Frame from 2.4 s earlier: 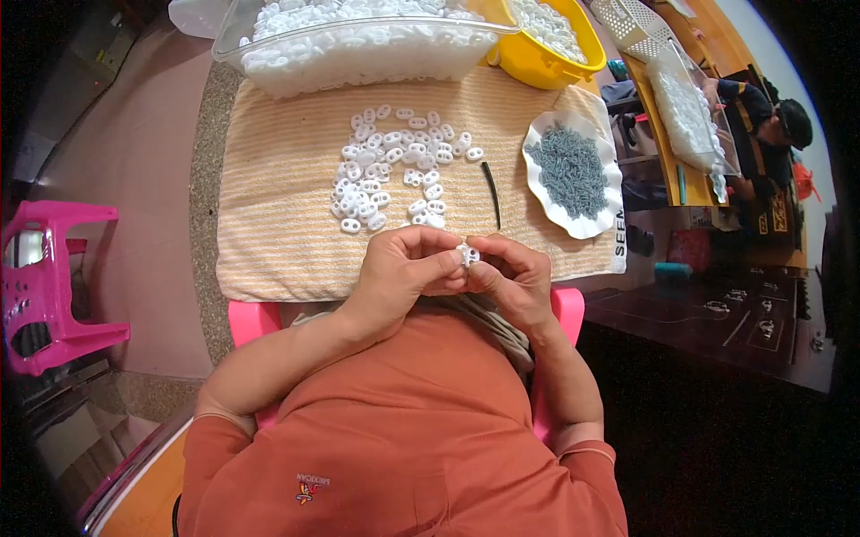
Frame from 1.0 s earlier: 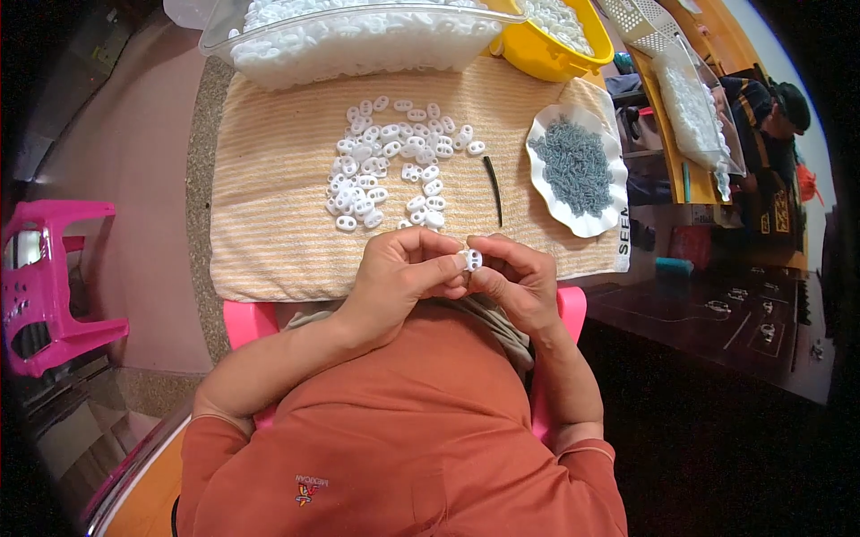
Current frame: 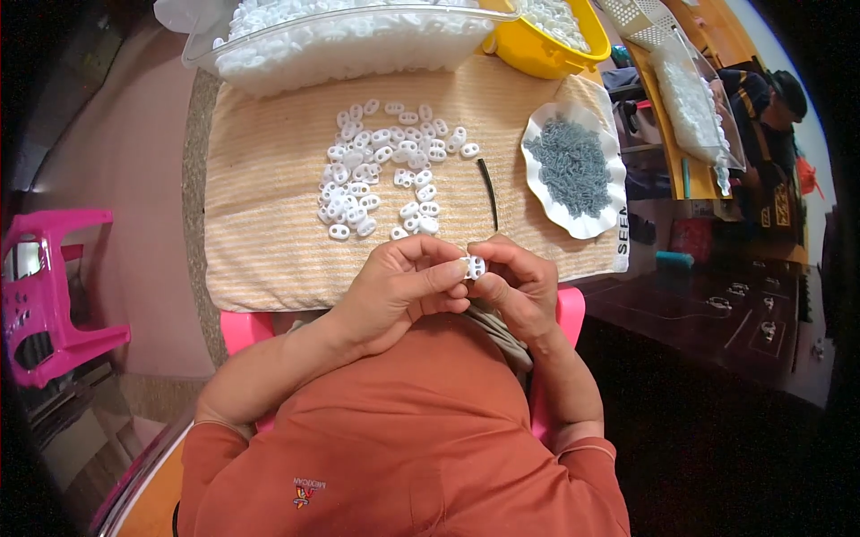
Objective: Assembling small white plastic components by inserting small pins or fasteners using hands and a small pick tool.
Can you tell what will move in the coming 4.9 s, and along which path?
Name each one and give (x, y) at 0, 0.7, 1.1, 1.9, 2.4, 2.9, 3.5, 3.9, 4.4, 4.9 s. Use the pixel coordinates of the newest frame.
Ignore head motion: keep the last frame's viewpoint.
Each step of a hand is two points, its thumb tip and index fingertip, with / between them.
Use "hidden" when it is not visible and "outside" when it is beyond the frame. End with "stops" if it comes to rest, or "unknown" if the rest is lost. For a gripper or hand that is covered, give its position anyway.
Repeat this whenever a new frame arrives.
white oval two-hole cord lock housing: (477, 267) (476, 278) (474, 281) (471, 275) (478, 270) (473, 271) (475, 272) (483, 256) (631, 94) hidden
left hand: (453, 262)/(460, 258) (457, 272)/(457, 277) (458, 275)/(459, 282) (457, 268)/(460, 271) (454, 265)/(457, 266) (455, 265)/(460, 271) (457, 268)/(456, 271) (458, 264)/(465, 262) (467, 298)/(477, 288) outside
right hand: (474, 279)/(468, 246) (472, 289)/(468, 261) (467, 295)/(467, 265) (467, 286)/(465, 255) (473, 285)/(467, 250) (471, 282)/(470, 252) (469, 285)/(468, 252) (479, 269)/(488, 245) (627, 92)/(633, 81) (598, 101)/(602, 89)

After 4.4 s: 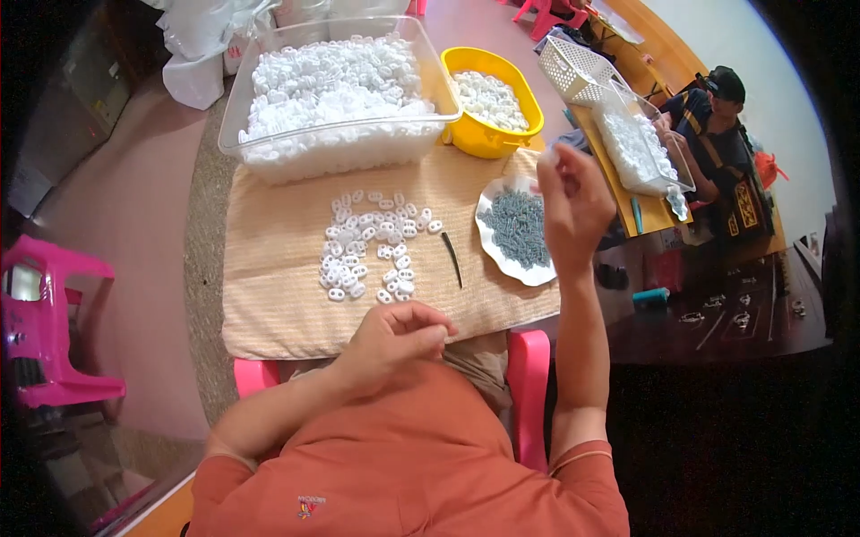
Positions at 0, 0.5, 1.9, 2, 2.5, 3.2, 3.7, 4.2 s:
left hand: (439, 336)/(447, 328) outside (438, 376)/(427, 364) (439, 375)/(427, 363) (381, 354)/(403, 314) (485, 386)/(463, 219) (483, 414)/(512, 349) (463, 352)/(473, 329)
right hand: (544, 157)/(549, 146) (532, 168)/(535, 157) outside outside (437, 392)/(438, 367) (508, 416)/(464, 213) (579, 306)/(505, 211) (537, 259)/(541, 246)

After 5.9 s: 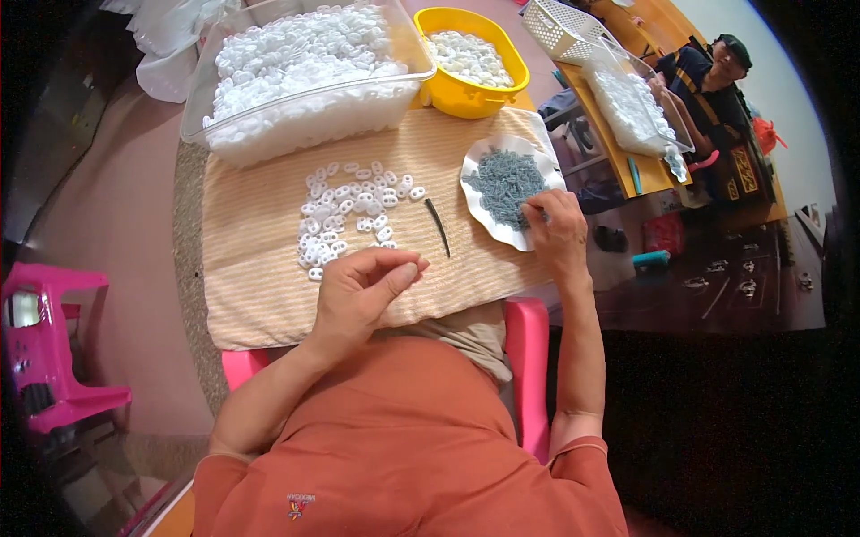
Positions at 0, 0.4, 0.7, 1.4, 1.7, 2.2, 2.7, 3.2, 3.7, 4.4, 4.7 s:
left hand: (408, 270)/(417, 258) (361, 228)/(363, 215) (372, 241)/(371, 227) (384, 268)/(384, 262) (379, 237)/(380, 225) (372, 229)/(370, 224) (371, 225)/(370, 221) (380, 216)/(374, 212) (379, 212)/(370, 212) (380, 233)/(388, 227) (386, 244)/(394, 241)
right hand: (531, 208)/(534, 205) (540, 207)/(543, 203) (537, 210)/(541, 207) (515, 224)/(522, 222) (511, 227)/(518, 224) (508, 230)/(512, 226) (510, 229)/(514, 224) (509, 228)/(514, 224) (512, 227)/(514, 224) (514, 226)/(516, 226) (502, 233)/(505, 230)

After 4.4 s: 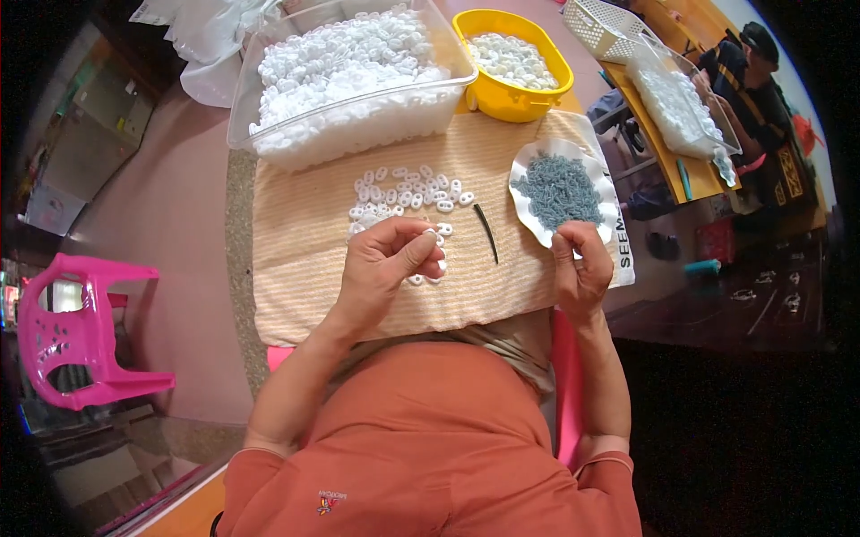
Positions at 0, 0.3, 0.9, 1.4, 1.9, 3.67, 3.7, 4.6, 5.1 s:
small white plastic plunger insert: (433, 235) (438, 246) (467, 278) (470, 283) (471, 282) (469, 284) (469, 284) (467, 285) (448, 263)
tiny gray metal spring: hidden hidden hidden (477, 282) (478, 280) (477, 283) (477, 283) (474, 283) (456, 260)
left hand: (426, 238)/(434, 232) (432, 249)/(441, 246) (456, 278)/(462, 269) (464, 285)/(468, 277) (465, 286)/(468, 277) (465, 288)/(469, 277) (465, 288)/(469, 277) (465, 288)/(469, 277) (443, 270)/(448, 257)
right hand: (561, 233)/(563, 233) (549, 240)/(551, 238) (487, 281)/(486, 278) (486, 283)/(482, 282) (485, 282)/(484, 283) (483, 286)/(477, 283) (483, 286)/(477, 284) (480, 284)/(475, 287) (479, 251)/(472, 243)

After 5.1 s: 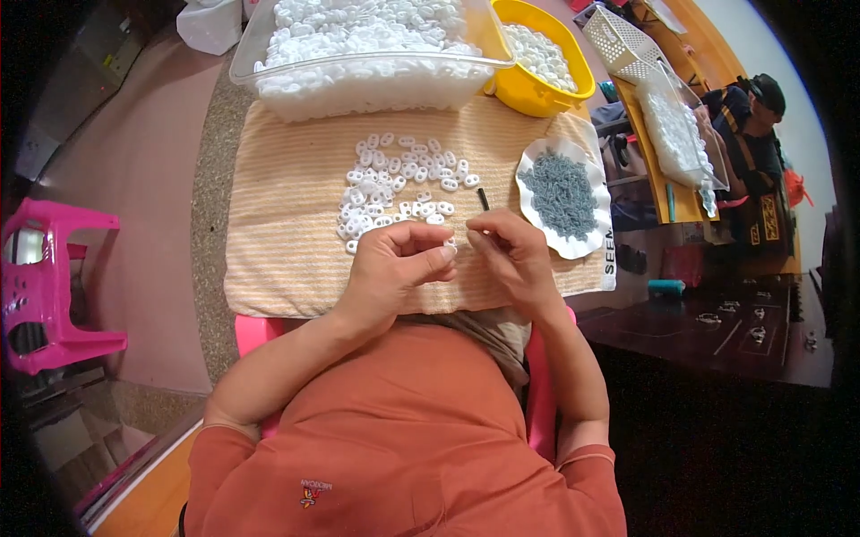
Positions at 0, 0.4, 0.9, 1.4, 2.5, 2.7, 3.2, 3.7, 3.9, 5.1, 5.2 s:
small white plastic plunger insert: (450, 244) (439, 231) (435, 226) (440, 231) (441, 235) (442, 236) (441, 236) (442, 236) stops
tiny gray metal spring: (460, 242) (450, 228) (446, 224) (449, 230) (452, 234) (452, 234) (452, 234) (452, 235) (451, 235) hidden hidden
white oval two-hole cord lock housing: (446, 208) (447, 210) (457, 214) (461, 231) (465, 230) (465, 230) (470, 226) (465, 228) (465, 229) (457, 237) (455, 238)
left hand: (446, 250)/(450, 238) (433, 235)/(436, 222) (429, 232)/(431, 218) (434, 234)/(435, 224) (435, 238)/(439, 228) (436, 238)/(439, 228) (436, 239)/(438, 227) (436, 239)/(439, 229) (436, 240)/(439, 230) (440, 246)/(443, 235) (440, 247)/(445, 237)
right hand: (479, 236)/(472, 227) (456, 220)/(455, 205) (461, 221)/(455, 206) (462, 244)/(458, 224) (466, 242)/(461, 219) (466, 241)/(460, 218) (470, 236)/(462, 223) (468, 238)/(463, 216) (466, 241)/(461, 217) (460, 248)/(453, 226) (459, 249)/(451, 227)

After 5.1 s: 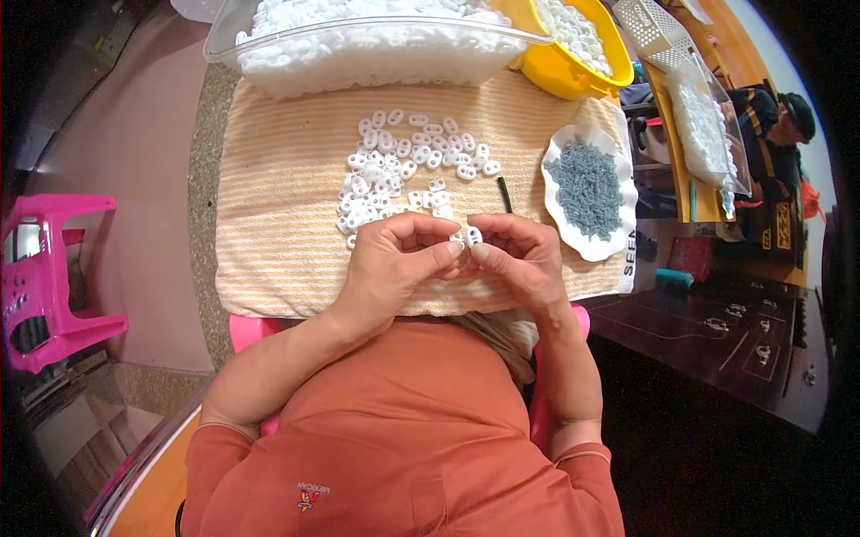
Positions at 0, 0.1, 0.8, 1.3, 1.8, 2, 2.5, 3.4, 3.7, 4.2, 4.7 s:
white oval two-hole cord lock housing: (473, 236) (471, 237) (469, 242) (474, 242) (481, 250) (477, 254) (476, 260) (515, 222) (615, 89) hidden hidden
left hand: (453, 246)/(457, 232) (453, 247)/(459, 234) (457, 249)/(464, 238) (458, 244)/(464, 235) (465, 250)/(470, 245) (465, 254)/(465, 253) (466, 261)/(464, 261) (464, 249)/(465, 256) (464, 254)/(464, 260) (462, 247)/(468, 254) (461, 243)/(468, 251)
right hand: (476, 247)/(468, 220) (474, 249)/(466, 221) (474, 252)/(464, 233) (478, 255)/(468, 226) (486, 261)/(472, 232) (486, 268)/(473, 236) (474, 275)/(468, 245) (514, 222)/(514, 213) (616, 91)/(614, 83) (540, 130)/(540, 124) (474, 159)/(484, 155)

